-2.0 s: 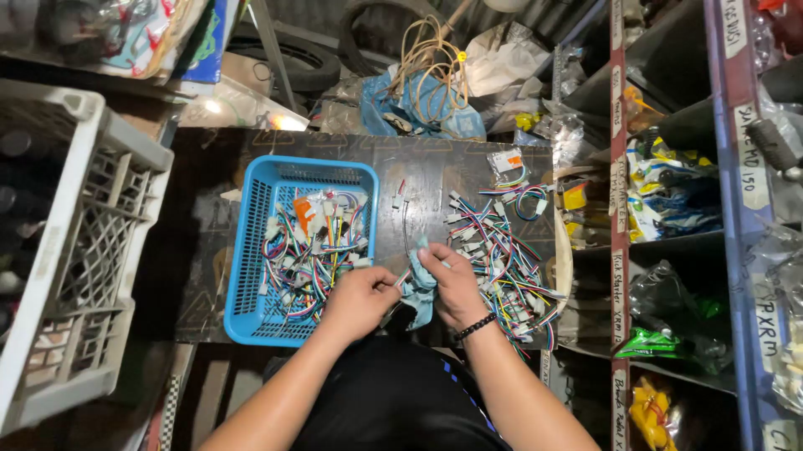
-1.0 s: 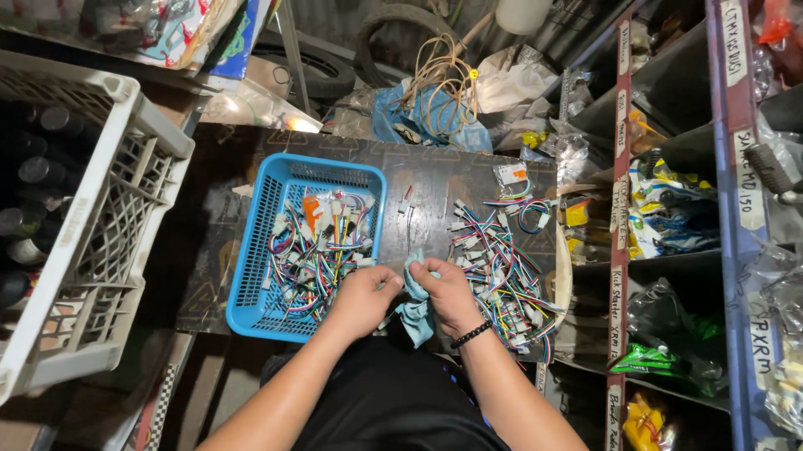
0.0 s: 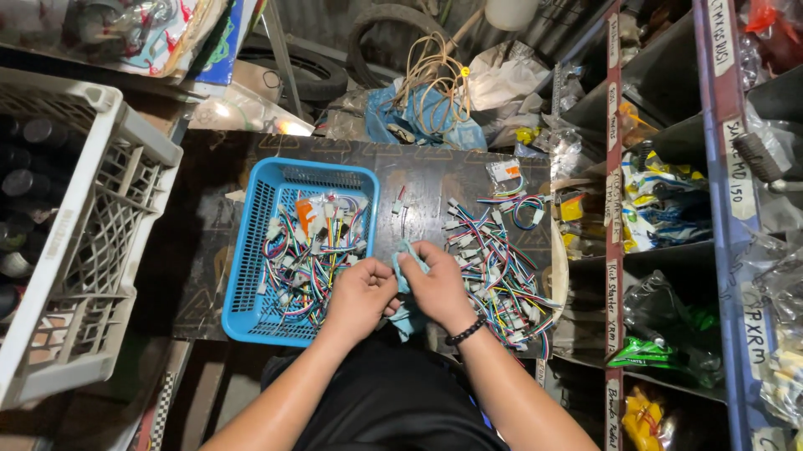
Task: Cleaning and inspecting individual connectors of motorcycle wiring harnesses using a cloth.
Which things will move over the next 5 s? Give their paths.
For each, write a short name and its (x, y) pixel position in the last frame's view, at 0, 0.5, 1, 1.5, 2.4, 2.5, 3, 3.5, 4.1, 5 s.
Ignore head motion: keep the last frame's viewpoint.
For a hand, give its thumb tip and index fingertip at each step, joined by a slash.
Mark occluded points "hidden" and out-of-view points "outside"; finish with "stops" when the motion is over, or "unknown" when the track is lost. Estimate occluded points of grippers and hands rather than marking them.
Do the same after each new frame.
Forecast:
wiring harness with white connectors: (397, 283) (395, 272) (390, 271) (391, 263) (392, 270) (396, 266) (396, 260) stops
left hand: (395, 279)/(393, 280) (392, 278)/(391, 276) (390, 281)/(390, 280) (390, 272)/(389, 270) (393, 276)/(391, 274) (392, 274)/(394, 275) (394, 271)/(400, 283) (397, 272)/(403, 287) (399, 270)/(404, 290) (387, 263)/(405, 280)
right hand: (400, 259)/(397, 262) (410, 261)/(404, 257) (408, 265)/(399, 262) (417, 250)/(408, 245) (405, 258)/(401, 259) (414, 248)/(402, 255) (412, 242)/(399, 253) (418, 238)/(400, 257) (410, 243)/(397, 256) (417, 241)/(405, 241)

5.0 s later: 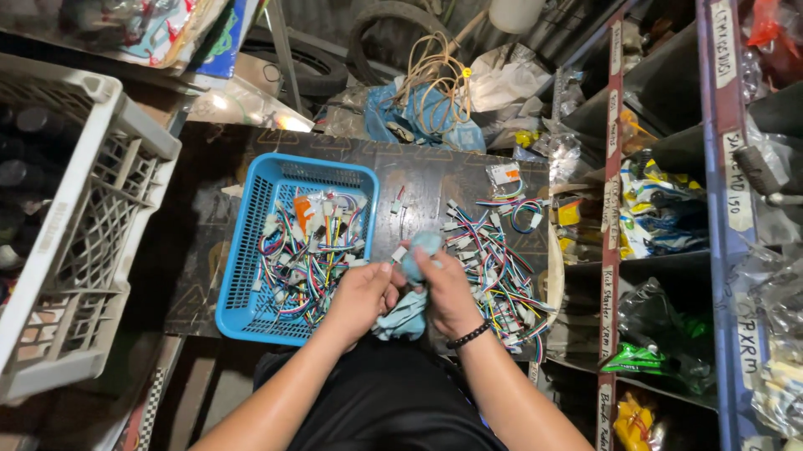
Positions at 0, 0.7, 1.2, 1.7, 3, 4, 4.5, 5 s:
light blue cloth: (412, 291) (408, 287) (412, 285) (416, 287) (402, 299) (406, 266) (419, 255) (414, 256)
wiring harness with white connectors: (395, 262) (397, 267) (398, 265) (395, 260) (388, 256) (399, 257) (405, 280) (405, 283)
left hand: (386, 267)/(403, 284) (396, 273)/(402, 285) (397, 270)/(405, 288) (384, 268)/(402, 281) (388, 267)/(389, 254) (396, 272)/(401, 261) (403, 285)/(402, 281) (403, 289)/(402, 286)
right hand: (418, 246)/(405, 246) (406, 248)/(404, 262) (410, 250)/(407, 252) (430, 242)/(406, 247) (413, 255)/(414, 271) (406, 265)/(405, 260) (431, 246)/(429, 251) (426, 246)/(427, 255)

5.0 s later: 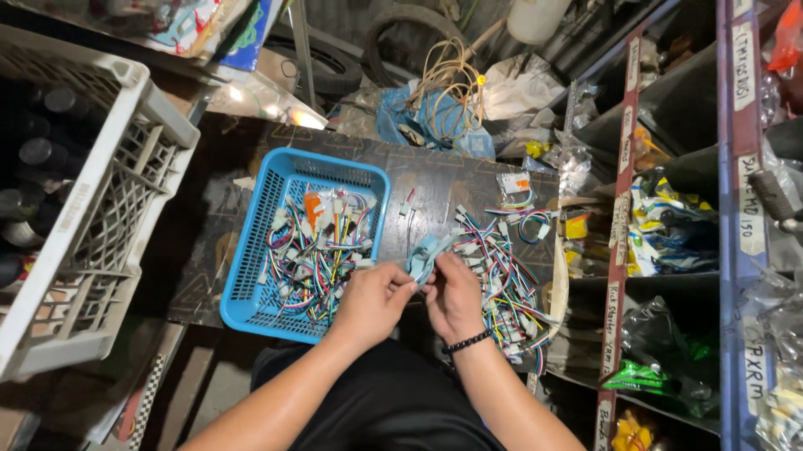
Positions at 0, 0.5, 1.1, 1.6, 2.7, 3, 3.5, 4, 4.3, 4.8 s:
light blue cloth: (427, 257) (417, 259) (379, 271) (362, 259) (491, 318) (486, 290) (468, 248) (471, 250) (459, 252) (426, 304)
wiring harness with white connectors: (415, 283) (404, 281) (371, 274) (360, 275) (478, 289) (475, 261) (463, 215) (459, 219) (450, 220) (417, 259)
left hand: (413, 289)/(412, 286) (403, 288)/(401, 284) (370, 281)/(367, 277) (361, 279)/(353, 279) (484, 301)/(479, 293) (481, 271)/(470, 257) (468, 227)/(452, 214) (460, 223)/(454, 213) (449, 226)/(444, 215) (420, 256)/(420, 240)
right hand: (439, 248)/(439, 257) (429, 249)/(429, 259) (378, 262)/(373, 271) (364, 256)/(365, 273) (508, 280)/(495, 296) (493, 258)/(492, 257) (471, 229)/(469, 213) (475, 225)/(471, 210) (467, 229)/(463, 213) (438, 271)/(433, 250)

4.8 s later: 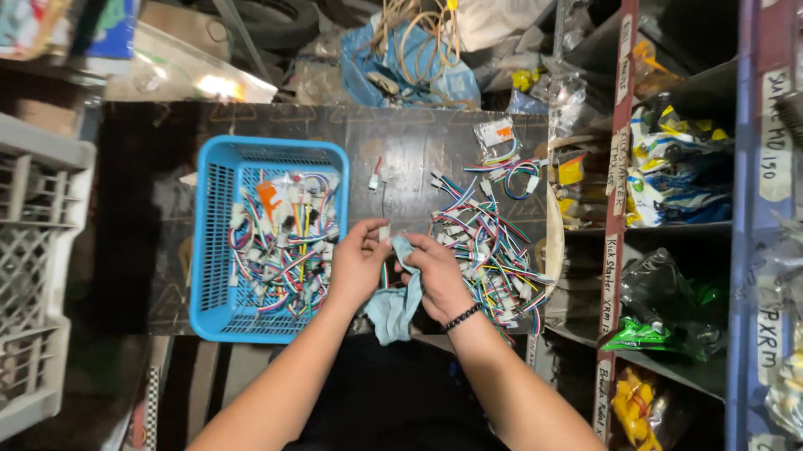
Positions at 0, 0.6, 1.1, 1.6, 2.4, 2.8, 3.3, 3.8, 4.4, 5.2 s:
light blue cloth: (397, 298) (373, 316) (367, 312) (379, 314) (374, 318) (376, 316) (379, 312) (378, 316) (379, 309) (381, 310)
wiring harness with white connectors: (384, 247) (357, 263) (358, 266) (375, 275) (360, 279) (365, 262) (364, 267) (366, 273) (375, 274) (358, 280)
left hand: (387, 243)/(385, 224) (354, 266)/(362, 241) (354, 274)/(360, 252) (368, 285)/(376, 260) (363, 285)/(368, 266) (362, 278)/(365, 261) (368, 278)/(365, 255) (374, 284)/(378, 274) (378, 283)/(380, 272) (363, 286)/(369, 272)
right hand: (404, 261)/(399, 236) (388, 254)/(388, 248) (366, 264)/(362, 248) (395, 259)/(381, 254) (365, 274)/(363, 252) (406, 241)/(370, 242) (385, 262)/(373, 241) (384, 257)/(371, 262) (399, 244)/(376, 260) (379, 264)/(368, 248)

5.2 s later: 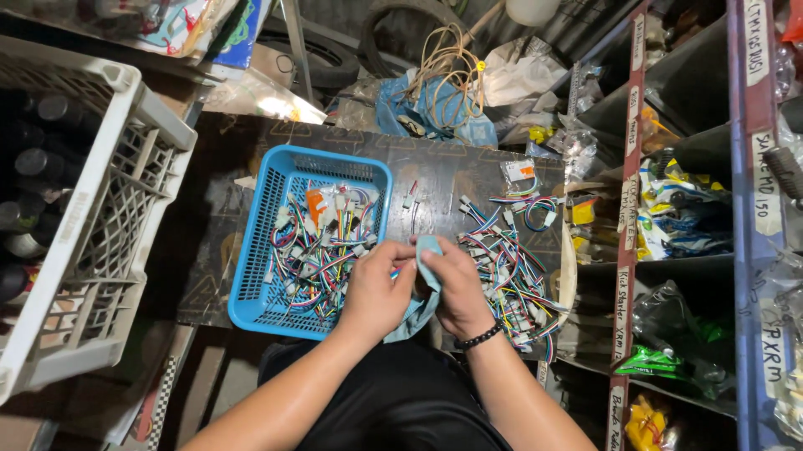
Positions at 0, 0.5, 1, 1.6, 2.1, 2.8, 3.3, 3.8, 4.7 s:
left hand: (413, 266)/(418, 255) (412, 261)/(415, 253) (410, 262)/(411, 258) (411, 258)/(419, 256) (422, 273)/(419, 258) (413, 264)/(414, 257) (416, 272)/(413, 264) (418, 273)/(416, 264) (402, 268)/(412, 277)
right hand: (427, 250)/(416, 238) (453, 231)/(419, 236) (458, 232)/(424, 250) (452, 236)/(429, 247) (450, 241)/(423, 244) (453, 243)/(432, 238) (430, 260)/(426, 242) (433, 256)/(423, 240) (441, 243)/(419, 254)

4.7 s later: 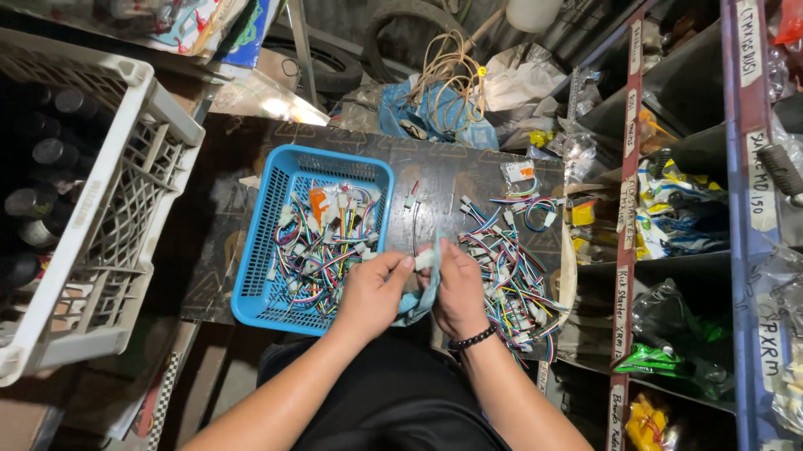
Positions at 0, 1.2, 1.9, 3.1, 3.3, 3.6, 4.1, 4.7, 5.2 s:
light blue cloth: (424, 291) (409, 286) (412, 286) (406, 284) (405, 284) (407, 289) (382, 281) (419, 291) (486, 295)
wiring harness with white connectors: (418, 263) (393, 258) (395, 259) (387, 260) (391, 263) (386, 250) (350, 251) (399, 259) (469, 261)
left hand: (407, 263)/(417, 273) (391, 262)/(402, 270) (401, 267)/(407, 276) (387, 267)/(393, 272) (388, 265)/(398, 276) (375, 260)/(388, 270) (360, 261)/(351, 245) (405, 269)/(403, 259) (464, 268)/(469, 261)
right hand: (446, 240)/(423, 250) (413, 248)/(405, 239) (412, 246)/(410, 250) (399, 261)/(399, 253) (412, 246)/(405, 252) (421, 230)/(408, 249) (379, 237)/(376, 251) (423, 247)/(415, 260) (484, 262)/(479, 266)

